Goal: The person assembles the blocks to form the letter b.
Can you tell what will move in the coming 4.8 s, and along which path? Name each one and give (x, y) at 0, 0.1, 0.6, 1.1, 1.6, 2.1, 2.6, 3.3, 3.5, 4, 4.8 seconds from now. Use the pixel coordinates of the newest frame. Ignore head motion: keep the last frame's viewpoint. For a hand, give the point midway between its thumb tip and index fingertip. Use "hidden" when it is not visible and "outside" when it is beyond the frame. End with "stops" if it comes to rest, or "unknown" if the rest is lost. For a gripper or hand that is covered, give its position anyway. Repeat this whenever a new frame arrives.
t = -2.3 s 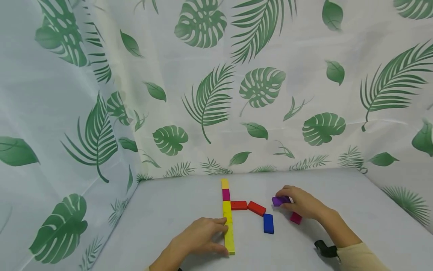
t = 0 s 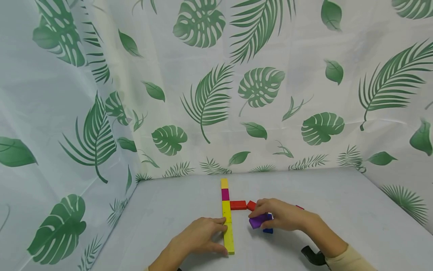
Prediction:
purple block: (260, 221) (259, 221) (256, 228) (255, 238) (257, 241) (258, 241) (259, 241) (261, 241) stops
right hand: (261, 223) (260, 224) (257, 231) (255, 241) (257, 243) (259, 244) (260, 243) (262, 243) stops

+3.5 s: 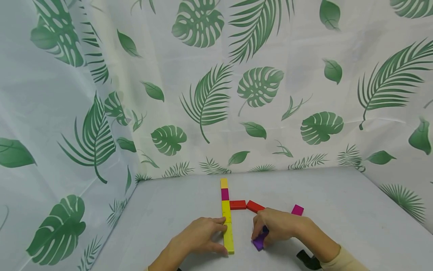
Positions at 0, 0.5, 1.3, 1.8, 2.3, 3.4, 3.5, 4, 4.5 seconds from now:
right hand: (262, 243) (263, 243) (264, 242) (263, 240) (265, 215) (285, 203) (287, 204) (294, 212) (299, 214)

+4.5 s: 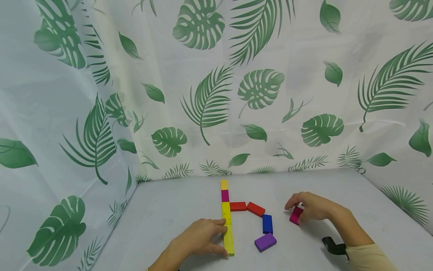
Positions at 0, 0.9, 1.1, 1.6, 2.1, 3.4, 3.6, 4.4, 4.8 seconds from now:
magenta block: (296, 215) (294, 214) (294, 215) (287, 206) (274, 206) (251, 221) (249, 224) (243, 234) (243, 237)
right hand: (299, 216) (299, 217) (299, 218) (290, 209) (275, 208) (252, 221) (251, 223) (246, 234) (244, 237)

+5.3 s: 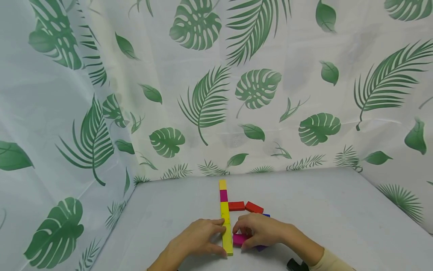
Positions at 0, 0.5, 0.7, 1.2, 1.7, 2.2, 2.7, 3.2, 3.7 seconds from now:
right hand: (243, 240) (243, 242) (243, 243) (243, 243) (253, 232) (268, 236) (268, 242) (267, 242) unknown

